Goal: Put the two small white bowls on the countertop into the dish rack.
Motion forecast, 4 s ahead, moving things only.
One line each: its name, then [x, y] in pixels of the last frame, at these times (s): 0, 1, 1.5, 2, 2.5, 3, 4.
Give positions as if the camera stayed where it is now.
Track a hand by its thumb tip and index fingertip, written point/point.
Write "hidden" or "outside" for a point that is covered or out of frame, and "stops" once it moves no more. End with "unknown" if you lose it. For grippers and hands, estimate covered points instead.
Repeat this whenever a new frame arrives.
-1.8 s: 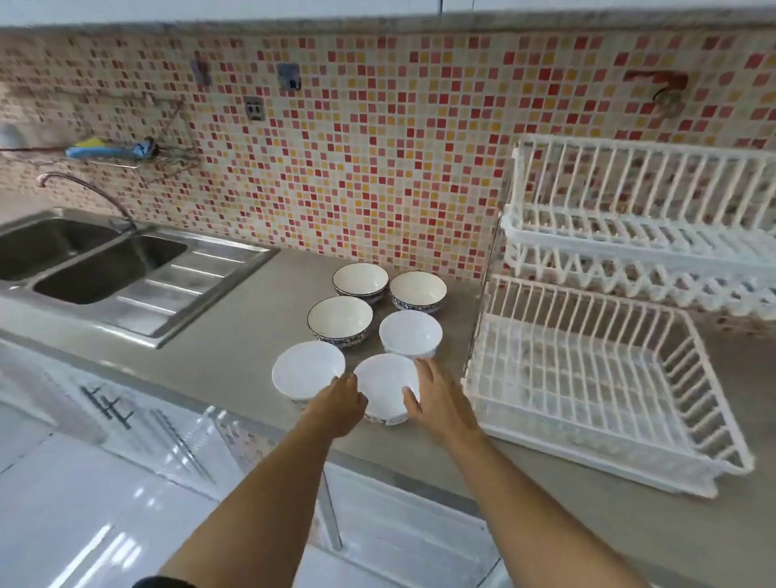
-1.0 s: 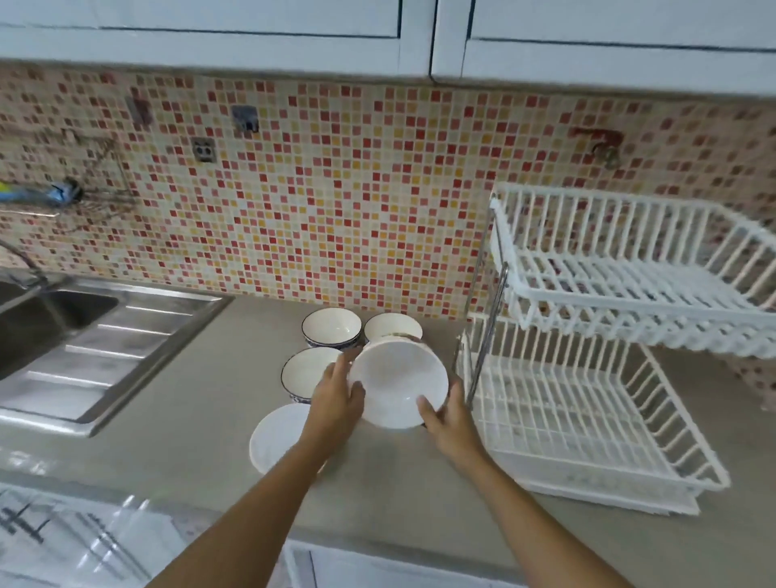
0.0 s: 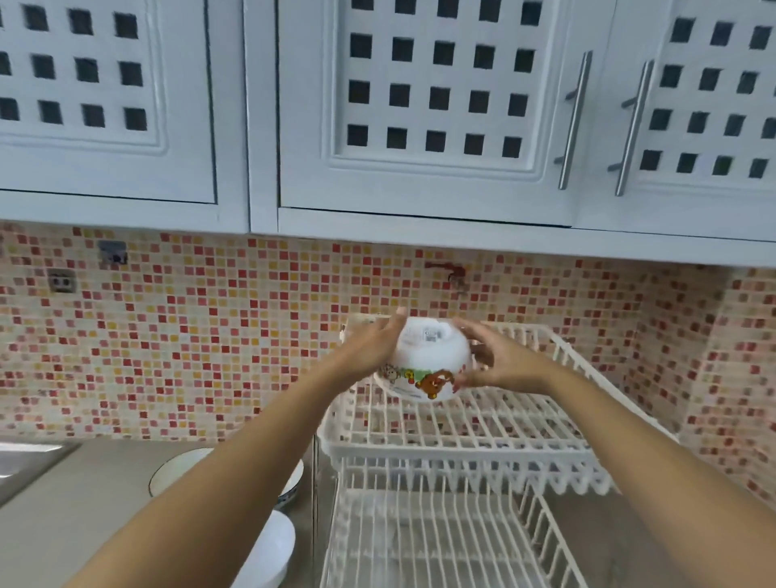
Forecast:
small white bowl with bear picture: [423, 359] [417, 386] [417, 386] [417, 386] [417, 386] [417, 386] hidden
small white cartoon bowl: outside outside outside outside [55, 506] [313, 282] [419, 379]
left hand: [416, 299]/[405, 321] [337, 302]/[325, 301] [78, 488]/[74, 500] outside [17, 511]/[37, 462] [259, 285]/[267, 294] [414, 350]/[385, 347]
right hand: [447, 382]/[446, 321] [386, 338]/[386, 293] [148, 508]/[177, 459] outside [116, 501]/[147, 458] [351, 309]/[378, 261] [428, 414]/[436, 356]

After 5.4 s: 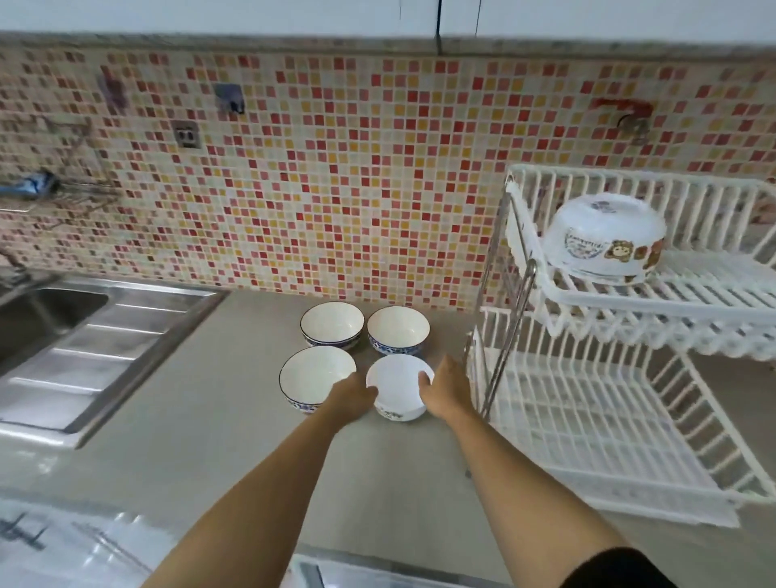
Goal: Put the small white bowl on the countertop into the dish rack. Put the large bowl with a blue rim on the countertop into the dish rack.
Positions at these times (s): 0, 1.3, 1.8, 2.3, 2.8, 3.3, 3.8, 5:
small white cartoon bowl: [399, 387] [364, 339] [637, 97] [632, 170] [614, 245] [623, 240] [614, 239] [614, 239]
left hand: [372, 385]/[365, 375] [313, 310]/[319, 326] [671, 32]/[585, 78] [648, 81]/[618, 104] [646, 182]/[592, 216] [632, 151]/[576, 163] [375, 235]/[357, 237] [282, 384]/[276, 378]
right hand: [422, 372]/[444, 358] [393, 347]/[397, 331] [713, 137]/outside [686, 237]/[753, 106] [675, 298]/[678, 186] [688, 259]/[704, 158] [405, 253]/[429, 200] [353, 376]/[358, 379]

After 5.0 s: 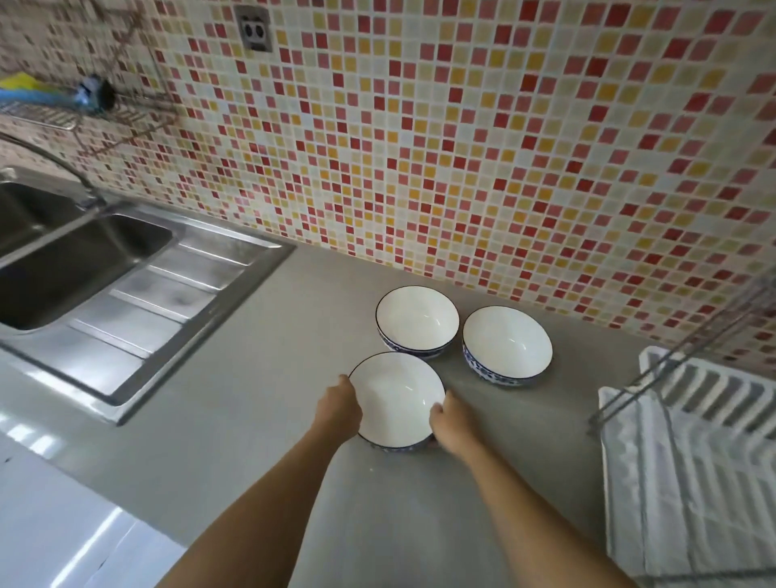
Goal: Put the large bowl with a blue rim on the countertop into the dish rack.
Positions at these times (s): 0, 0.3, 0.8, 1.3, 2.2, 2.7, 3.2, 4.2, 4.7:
large blue-rimmed floral bowl: [395, 400] [398, 401] [459, 429] hidden hidden outside outside outside outside
left hand: [345, 399]/[338, 385] [337, 402]/[336, 384] [388, 392]/[365, 333] unknown
right hand: [438, 405]/[442, 406] [449, 407]/[449, 400] [564, 435]/[564, 380] unknown

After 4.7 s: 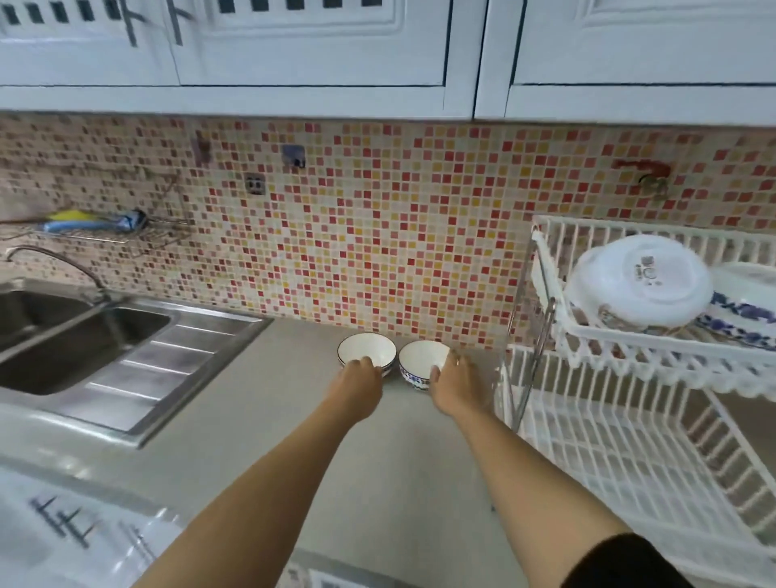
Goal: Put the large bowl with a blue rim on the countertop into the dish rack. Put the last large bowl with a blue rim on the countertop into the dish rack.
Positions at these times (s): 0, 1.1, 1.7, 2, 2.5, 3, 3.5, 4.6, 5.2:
large blue-rimmed floral bowl: [423, 363] [428, 374] [389, 349] [408, 266] [754, 163] outside outside [738, 288] [738, 288]
left hand: [374, 366]/[366, 371] [405, 381]/[393, 374] [354, 331]/[345, 317] [322, 229]/[351, 233] [659, 146]/[645, 167] outside outside/[772, 237] [745, 208]/[719, 182] [404, 215]/[387, 206]
right hand: [438, 365]/[454, 352] [436, 401]/[441, 399] [420, 368]/[429, 349] [495, 257]/[484, 246] outside outside outside outside [464, 223]/[461, 225]

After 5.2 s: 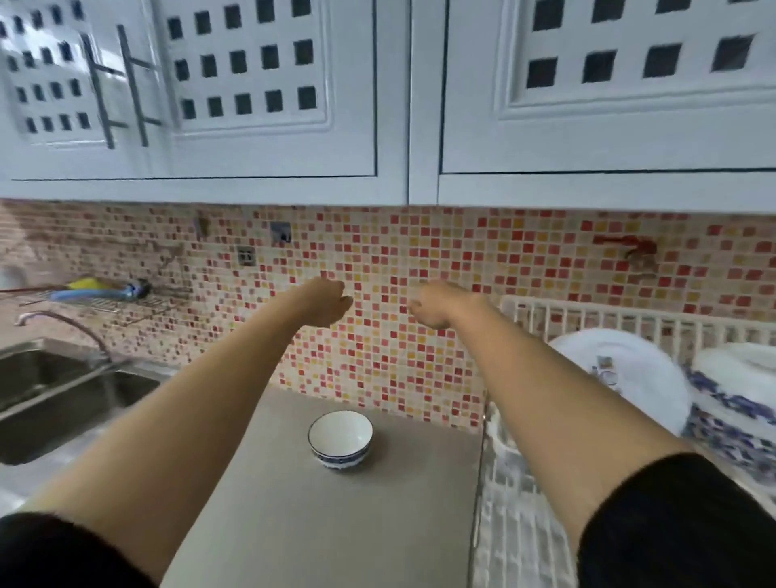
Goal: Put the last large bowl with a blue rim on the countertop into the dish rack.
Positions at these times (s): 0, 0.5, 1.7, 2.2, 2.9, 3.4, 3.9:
large blue-rimmed patterned bowl: [341, 439] [341, 439] [323, 387] [338, 283] outside outside outside
left hand: [345, 299]/[334, 288] [292, 398]/[283, 400] [295, 368]/[295, 365] [288, 280]/[305, 281] outside outside outside/[757, 347]
right hand: [411, 307]/[414, 307] [355, 399]/[377, 391] [350, 394]/[361, 372] [382, 289]/[393, 280] outside outside outside

